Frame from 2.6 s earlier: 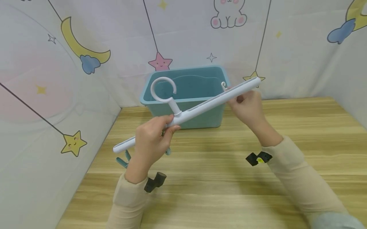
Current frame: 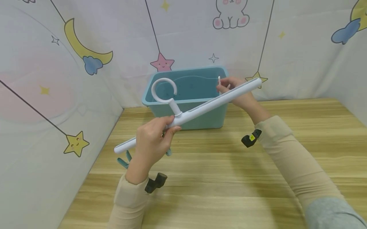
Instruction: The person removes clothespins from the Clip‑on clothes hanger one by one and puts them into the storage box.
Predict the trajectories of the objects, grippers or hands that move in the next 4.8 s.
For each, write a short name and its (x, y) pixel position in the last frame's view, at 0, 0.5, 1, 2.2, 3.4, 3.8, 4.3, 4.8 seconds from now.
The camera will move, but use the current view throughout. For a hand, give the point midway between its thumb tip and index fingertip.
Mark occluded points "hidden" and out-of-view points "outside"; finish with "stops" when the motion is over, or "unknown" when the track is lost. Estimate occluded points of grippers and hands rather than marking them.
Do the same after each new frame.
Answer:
white clip-on clothes hanger: (184, 117) (185, 117) (186, 118) (186, 118) (195, 125) (200, 129) (205, 133) (208, 135)
dark teal clothespin: (126, 161) (127, 161) (127, 161) (127, 161) (133, 162) (136, 162) (140, 163) (142, 163)
pale orange clothespin: hidden hidden hidden hidden (145, 149) (149, 151) (153, 151) (156, 152)
left hand: (175, 124) (176, 124) (176, 125) (177, 124) (186, 129) (191, 133) (196, 136) (199, 138)
right hand: (213, 88) (213, 88) (214, 87) (239, 78) (243, 91) (230, 109) (221, 122) (211, 131)

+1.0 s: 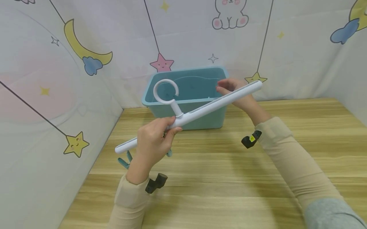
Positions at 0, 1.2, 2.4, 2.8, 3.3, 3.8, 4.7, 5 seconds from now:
white clip-on clothes hanger: (185, 118) (185, 119) (195, 125) (200, 129) (204, 133) (208, 135) stops
dark teal clothespin: (127, 162) (127, 161) (133, 162) (136, 162) (139, 163) (142, 164) stops
pale orange clothespin: hidden hidden (145, 149) (149, 151) (153, 151) (156, 152) stops
left hand: (176, 125) (176, 125) (186, 130) (190, 133) (195, 136) (198, 138) (201, 139) (202, 139)
right hand: (213, 87) (239, 78) (242, 91) (230, 109) (220, 122) (211, 131) (207, 138) (207, 139)

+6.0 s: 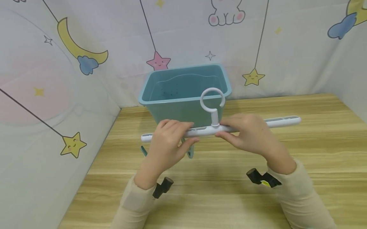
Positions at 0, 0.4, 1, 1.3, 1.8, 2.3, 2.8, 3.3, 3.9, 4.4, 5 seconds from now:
white clip-on clothes hanger: (217, 130) (231, 121) (246, 114) (249, 113) (252, 112) (252, 112) (251, 113) (250, 114) stops
dark teal clothespin: (144, 151) (162, 134) (171, 131) (173, 129) (174, 127) (173, 127) (173, 128) (171, 128) (171, 128) (170, 127) (167, 125)
pale orange clothespin: (171, 144) (179, 140) (191, 129) (193, 127) (196, 125) (196, 125) (196, 127) (194, 127) stops
left hand: (192, 132) (175, 121) (163, 114) (162, 112) (171, 115) (174, 119) (176, 121) (176, 119) (175, 118) (175, 118) (173, 121)
right hand: (214, 131) (227, 122) (241, 117) (245, 116) (248, 114) (248, 115) (248, 116) (246, 117) stops

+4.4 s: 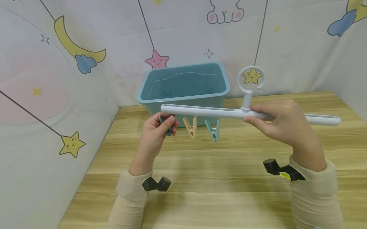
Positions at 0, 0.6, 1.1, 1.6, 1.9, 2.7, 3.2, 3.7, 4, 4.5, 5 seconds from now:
white clip-on clothes hanger: (246, 114) (246, 115) (244, 115) (243, 115) (244, 115) (255, 109) stops
dark teal clothespin: (167, 127) (165, 125) (164, 123) (163, 122) (163, 121) (157, 116) (153, 103) (154, 91) (155, 85) (158, 82) (160, 82)
pale orange clothespin: (192, 128) (191, 128) (190, 128) (191, 128) (193, 128) (201, 119) (203, 119) stops
left hand: (172, 118) (171, 120) (170, 118) (166, 115) (167, 115) (163, 110) (159, 98) (161, 87) (161, 82) (164, 81) (164, 80)
right hand: (243, 117) (243, 118) (241, 119) (240, 119) (241, 118) (252, 112) stops

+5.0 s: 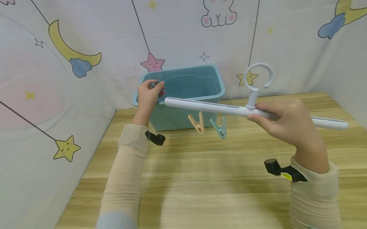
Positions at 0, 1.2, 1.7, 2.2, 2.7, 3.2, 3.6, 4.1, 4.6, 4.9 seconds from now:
dark teal clothespin: (155, 85) (165, 90) hidden hidden hidden hidden hidden hidden hidden hidden
left hand: (159, 82) (168, 92) (168, 93) (164, 93) (165, 100) (176, 109) (180, 112) (187, 114) (194, 117) (196, 117)

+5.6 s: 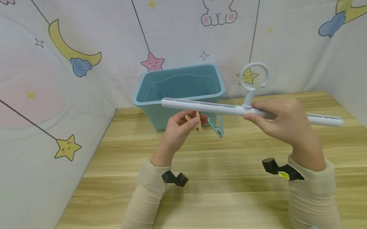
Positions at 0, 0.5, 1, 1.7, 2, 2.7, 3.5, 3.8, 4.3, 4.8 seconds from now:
pale orange clothespin: (195, 122) (194, 123) (193, 124) (192, 124) (192, 123) (189, 121) (187, 118) stops
left hand: (196, 119) (195, 120) (195, 120) (194, 119) (194, 118) (194, 116) (194, 115) (193, 115) stops

